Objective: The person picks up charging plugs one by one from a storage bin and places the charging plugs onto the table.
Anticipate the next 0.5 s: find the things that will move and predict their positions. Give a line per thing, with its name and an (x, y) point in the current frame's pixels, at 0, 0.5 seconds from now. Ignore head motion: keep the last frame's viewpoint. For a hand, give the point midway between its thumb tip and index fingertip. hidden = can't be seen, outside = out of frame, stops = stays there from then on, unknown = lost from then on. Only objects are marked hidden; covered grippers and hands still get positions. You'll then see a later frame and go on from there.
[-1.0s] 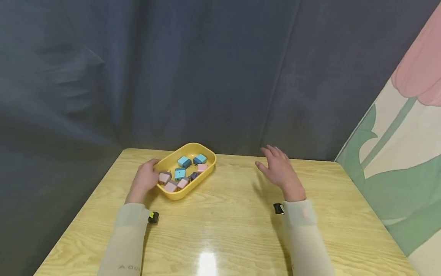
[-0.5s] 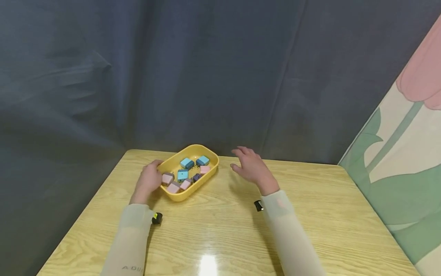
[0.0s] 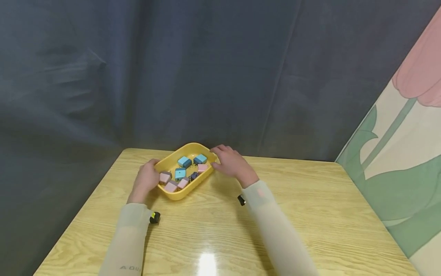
right hand: (216, 158) (200, 159)

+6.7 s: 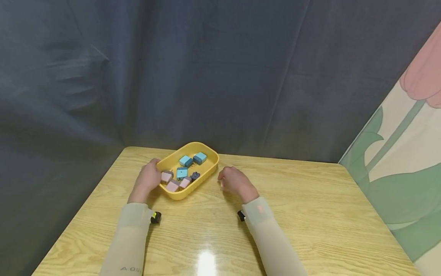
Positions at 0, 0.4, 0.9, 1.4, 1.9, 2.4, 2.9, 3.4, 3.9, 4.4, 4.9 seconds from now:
right hand: (229, 184) (228, 184) (228, 184) (228, 185) (226, 178) (221, 171) (205, 172) (189, 176) (186, 184) (186, 181) (185, 179)

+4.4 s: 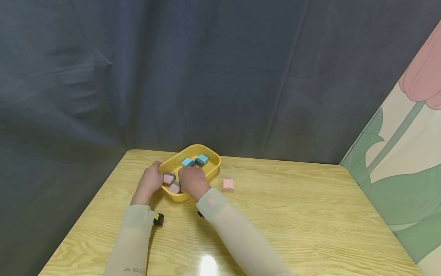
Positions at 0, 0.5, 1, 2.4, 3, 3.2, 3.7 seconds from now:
lilac and gray charging plug: hidden hidden hidden (184, 174) (192, 169) (198, 169) (218, 168)
right hand: (188, 183) (188, 181) (189, 179) (189, 175) (196, 171) (203, 170) (223, 170)

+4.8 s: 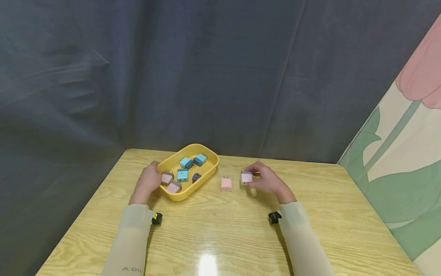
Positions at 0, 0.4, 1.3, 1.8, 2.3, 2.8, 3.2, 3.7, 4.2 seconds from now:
right hand: (251, 178) (250, 183) (249, 186) (249, 188) (249, 187) (248, 187) (249, 185) (249, 180) (236, 176)

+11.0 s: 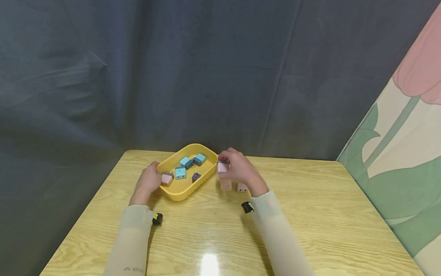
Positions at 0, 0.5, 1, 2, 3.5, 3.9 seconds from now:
lilac and gray charging plug: (223, 166) (239, 166) (247, 167) (257, 175) (258, 185) (258, 185)
right hand: (224, 168) (241, 168) (249, 169) (260, 175) (262, 186) (261, 186)

